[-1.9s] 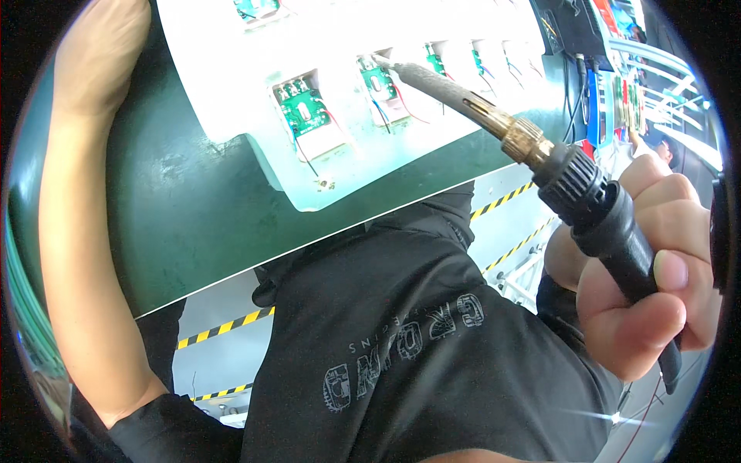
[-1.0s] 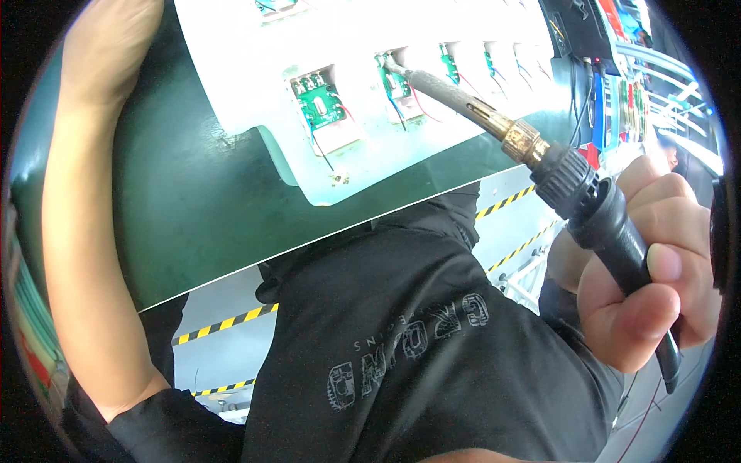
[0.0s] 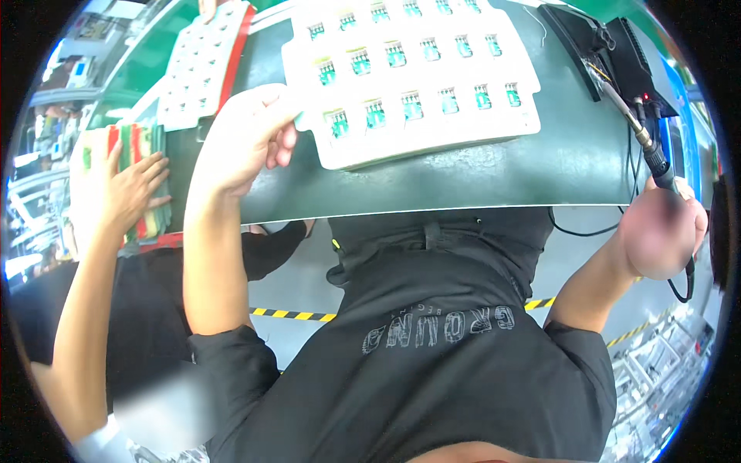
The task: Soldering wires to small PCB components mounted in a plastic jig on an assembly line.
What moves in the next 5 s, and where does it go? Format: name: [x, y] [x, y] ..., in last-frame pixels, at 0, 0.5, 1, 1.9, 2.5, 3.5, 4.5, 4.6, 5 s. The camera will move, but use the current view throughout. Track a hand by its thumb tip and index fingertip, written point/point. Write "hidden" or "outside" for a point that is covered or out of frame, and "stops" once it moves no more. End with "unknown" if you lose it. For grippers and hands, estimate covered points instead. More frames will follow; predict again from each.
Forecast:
soldering iron: [654, 156] [661, 156] [650, 137] [651, 120] [632, 107] [616, 99] [621, 103] [622, 97] [625, 79]
pale mint slotted cover plate: [411, 64] outside [52, 155] hidden hidden hidden hidden hidden hidden
cream PCB jig tray: [413, 81] [413, 81] [413, 81] [413, 81] [415, 60] [449, 48] [396, 65] [393, 66] [387, 51]
left hand: [295, 99]/[296, 120] [189, 74]/[210, 43] [48, 207]/[47, 195] [114, 146]/[119, 135] [282, 82]/[293, 82] [477, 113]/[490, 61] [293, 76]/[302, 74] [290, 77]/[299, 69] [297, 58]/[307, 53]
right hand: [690, 212]/[679, 203] [680, 198]/[671, 200] [672, 174]/[660, 176] [675, 159]/[657, 155] [657, 143]/[650, 159] [639, 139]/[634, 141] [645, 141]/[646, 148] [646, 137]/[650, 146] [651, 108]/[654, 119]

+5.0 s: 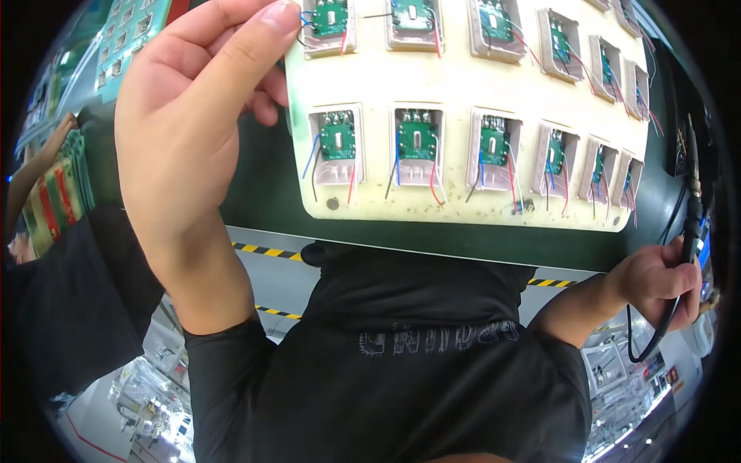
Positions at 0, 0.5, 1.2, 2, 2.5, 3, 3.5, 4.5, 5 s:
soldering iron: [694, 214] [687, 209] [659, 223] [664, 252] [674, 229] [685, 121] [685, 135] [688, 157] [691, 178]
cream PCB jig tray: [463, 64] [461, 59] [346, 20] hidden hidden hidden hidden hidden hidden
teal slotted cover plate: [575, 121] [575, 121] [575, 121] [575, 121] [551, 122] [544, 75] [531, 65] [533, 85] [553, 124]
cream PCB jig tray with red base: hidden hidden hidden [627, 182] [602, 167] [566, 71] [532, 66] [530, 91] [551, 130]
left hand: [267, 20]/[295, 0] [268, 26]/[293, 0] [171, 41]/[225, 5] unknown
right hand: [695, 273]/[691, 269] [693, 259]/[688, 256] [652, 261]/[658, 263] [645, 284]/[657, 291] [675, 280]/[676, 271] unknown

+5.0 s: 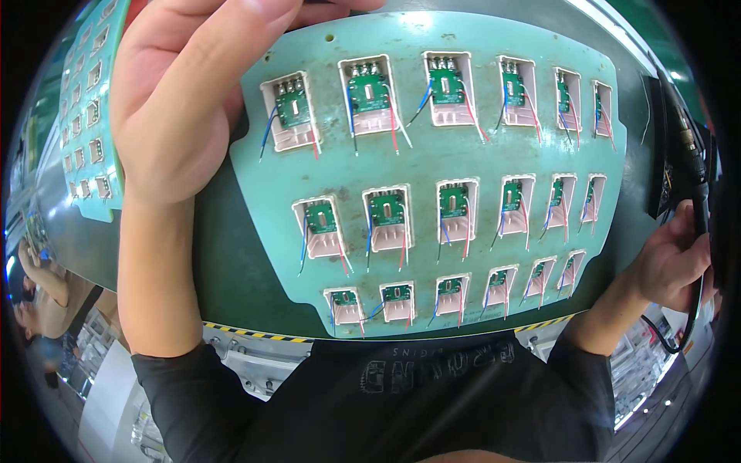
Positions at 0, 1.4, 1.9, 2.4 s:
soldering iron: [696, 174] [604, 168] [603, 165] [628, 177]
teal slotted cover plate: [440, 174] hidden [356, 118] hidden
cream PCB jig tray with red base: [440, 183] hidden [359, 118] hidden
right hand: [702, 240]/[697, 243] [663, 383]/[683, 318] [676, 370]/[698, 302] [682, 366]/[704, 290]

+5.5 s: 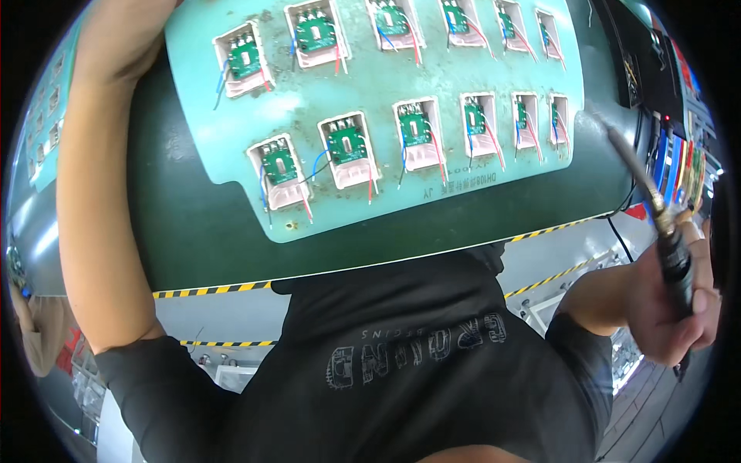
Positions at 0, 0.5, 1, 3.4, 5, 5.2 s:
soldering iron: [671, 249] [597, 235] [594, 222] [650, 125] [656, 77] [667, 89]
teal slotted cover plate: [388, 64] [375, 58] [363, 53] [407, 98] [436, 51] [436, 51]
cream PCB jig tray with red base: [388, 69] [390, 64] [392, 58] [405, 88] [394, 37] [394, 37]
right hand: [687, 316]/[708, 293] [633, 372]/[663, 303] [631, 369]/[665, 290] [685, 187]/[680, 181] [691, 140]/[684, 137] [695, 139]/[688, 134]

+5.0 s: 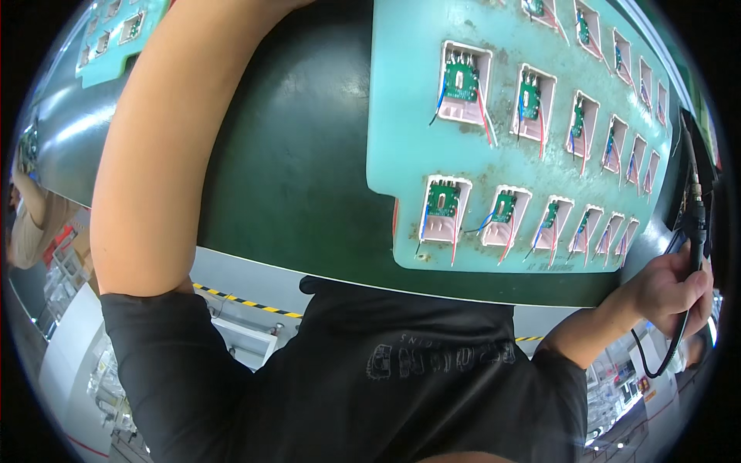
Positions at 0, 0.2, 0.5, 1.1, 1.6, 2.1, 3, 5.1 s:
soldering iron: [696, 216] [700, 230] [699, 224] [709, 276] [707, 269] [712, 266] hidden hidden
teal slotted cover plate: [538, 116] [538, 116] [503, 95] [538, 62] hidden [69, 92] stops
right hand: [700, 277]/[696, 272] [703, 278]/[701, 271] [704, 270]/[702, 266] [708, 291]/[704, 299] [703, 289]/[701, 293] [706, 287]/[704, 297] [702, 318]/[698, 325] unknown

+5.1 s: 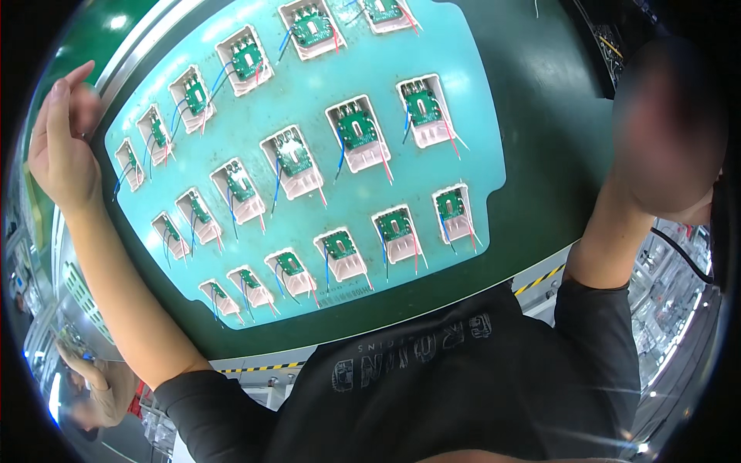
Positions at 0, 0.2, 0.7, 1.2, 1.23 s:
soldering iron: hidden [626, 16] [634, 38] [632, 53] [637, 57]

